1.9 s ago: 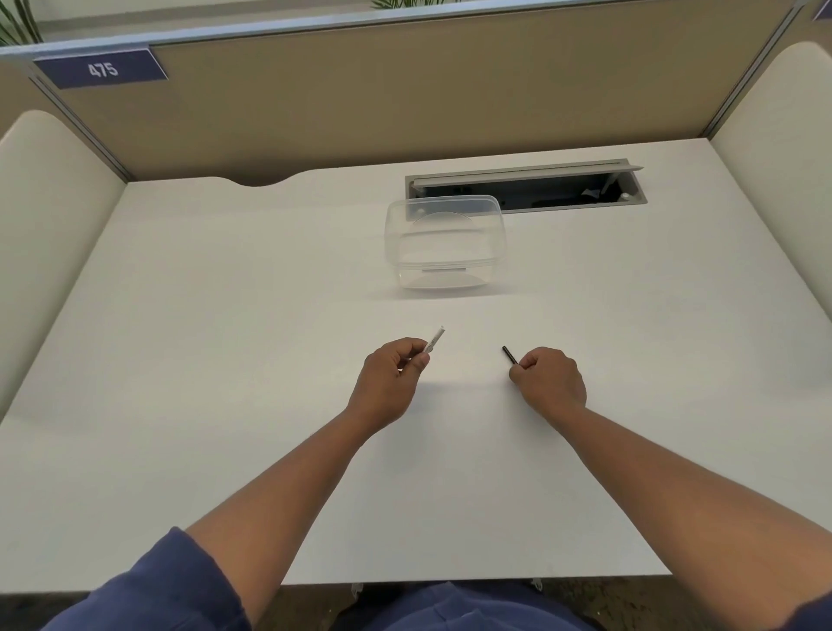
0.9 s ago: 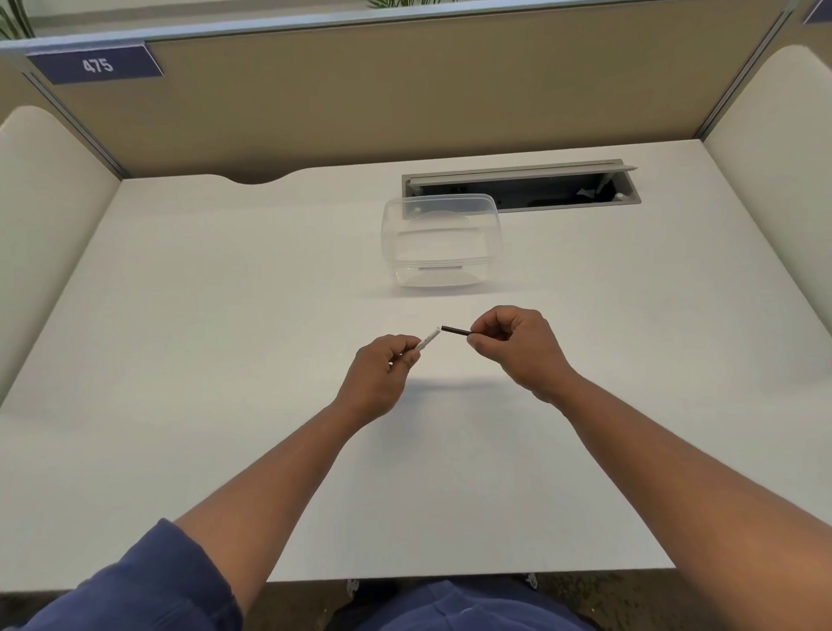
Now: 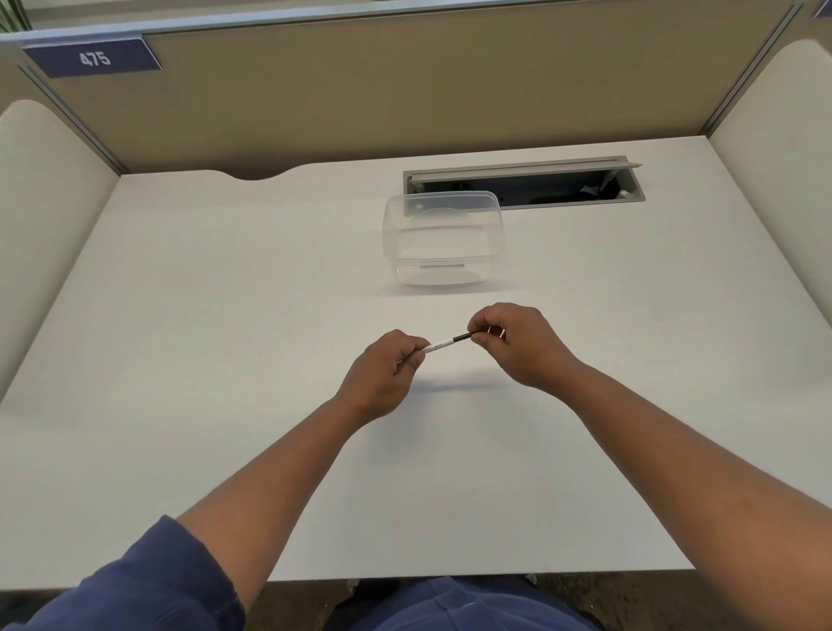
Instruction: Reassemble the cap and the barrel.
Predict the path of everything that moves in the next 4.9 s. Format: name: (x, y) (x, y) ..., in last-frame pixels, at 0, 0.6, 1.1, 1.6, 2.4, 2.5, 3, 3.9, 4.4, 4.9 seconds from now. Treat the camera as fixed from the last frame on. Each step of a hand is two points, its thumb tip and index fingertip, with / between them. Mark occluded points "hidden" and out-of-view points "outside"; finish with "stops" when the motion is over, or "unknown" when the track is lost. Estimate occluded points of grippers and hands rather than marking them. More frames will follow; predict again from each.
white pen barrel: (426, 350) (434, 355) (439, 360) (438, 359) (443, 361) (442, 363) (443, 366) (446, 374) (445, 371) (447, 363)
black pen cap: (465, 336) (466, 345) (464, 349) (461, 355) hidden hidden hidden hidden hidden hidden
left hand: (418, 354)/(431, 354) (430, 357)/(432, 371) (432, 361)/(434, 378) (429, 357)/(430, 377) (435, 354)/(414, 373) (434, 358)/(410, 379) (437, 360)/(420, 386) (442, 369)/(429, 397) (438, 365)/(425, 387) (442, 358)/(432, 386)
right hand: (479, 336)/(472, 336) (468, 349)/(459, 349) (464, 351)/(464, 360) (461, 357)/(459, 360) (460, 361)/(460, 380) (459, 359)/(459, 375) (459, 360)/(462, 380) (462, 369)/(468, 390) (455, 362)/(459, 391) (460, 357)/(467, 378)

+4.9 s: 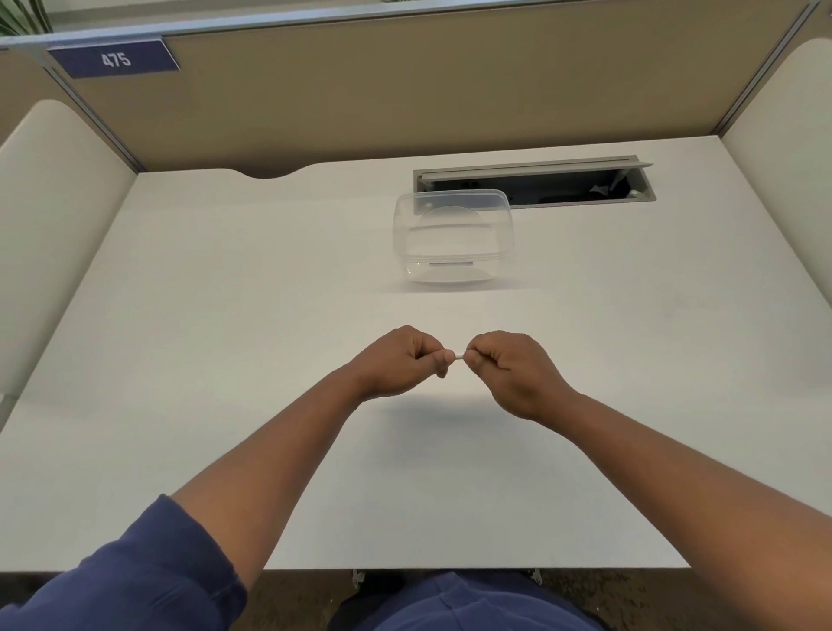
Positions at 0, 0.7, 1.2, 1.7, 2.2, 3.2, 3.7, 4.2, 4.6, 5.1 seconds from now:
white pen barrel: (456, 358) (450, 361) (457, 368) (450, 365) (458, 367) (445, 374) (462, 359) (461, 360) (468, 360) (458, 344)
black pen cap: hidden (464, 358) (464, 360) (464, 361) (464, 364) (462, 371) hidden hidden hidden (494, 343)
left hand: (452, 353)/(441, 380) (447, 356)/(434, 385) (451, 362)/(434, 383) (448, 362)/(436, 390) (452, 362)/(433, 387) (448, 370)/(432, 398) (455, 351)/(438, 376) (454, 355)/(432, 375) (459, 354)/(431, 374) (445, 351)/(450, 329)
right hand: (469, 352)/(476, 373) (469, 359)/(471, 359) (469, 371)/(471, 383) (469, 364)/(465, 361) (474, 367)/(474, 382) (473, 365)/(467, 363) (483, 360)/(477, 372) (477, 358)/(472, 369) (484, 358)/(479, 372) (493, 343)/(485, 346)

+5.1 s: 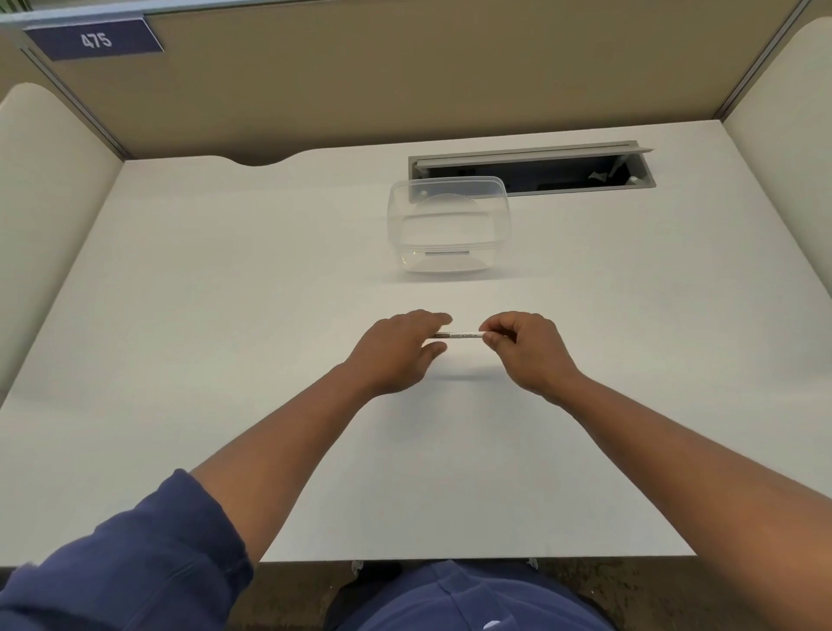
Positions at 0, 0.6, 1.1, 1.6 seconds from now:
left hand: (441, 343)/(446, 320) (407, 339)/(413, 333) (400, 343)/(411, 337) (402, 346)/(412, 337)

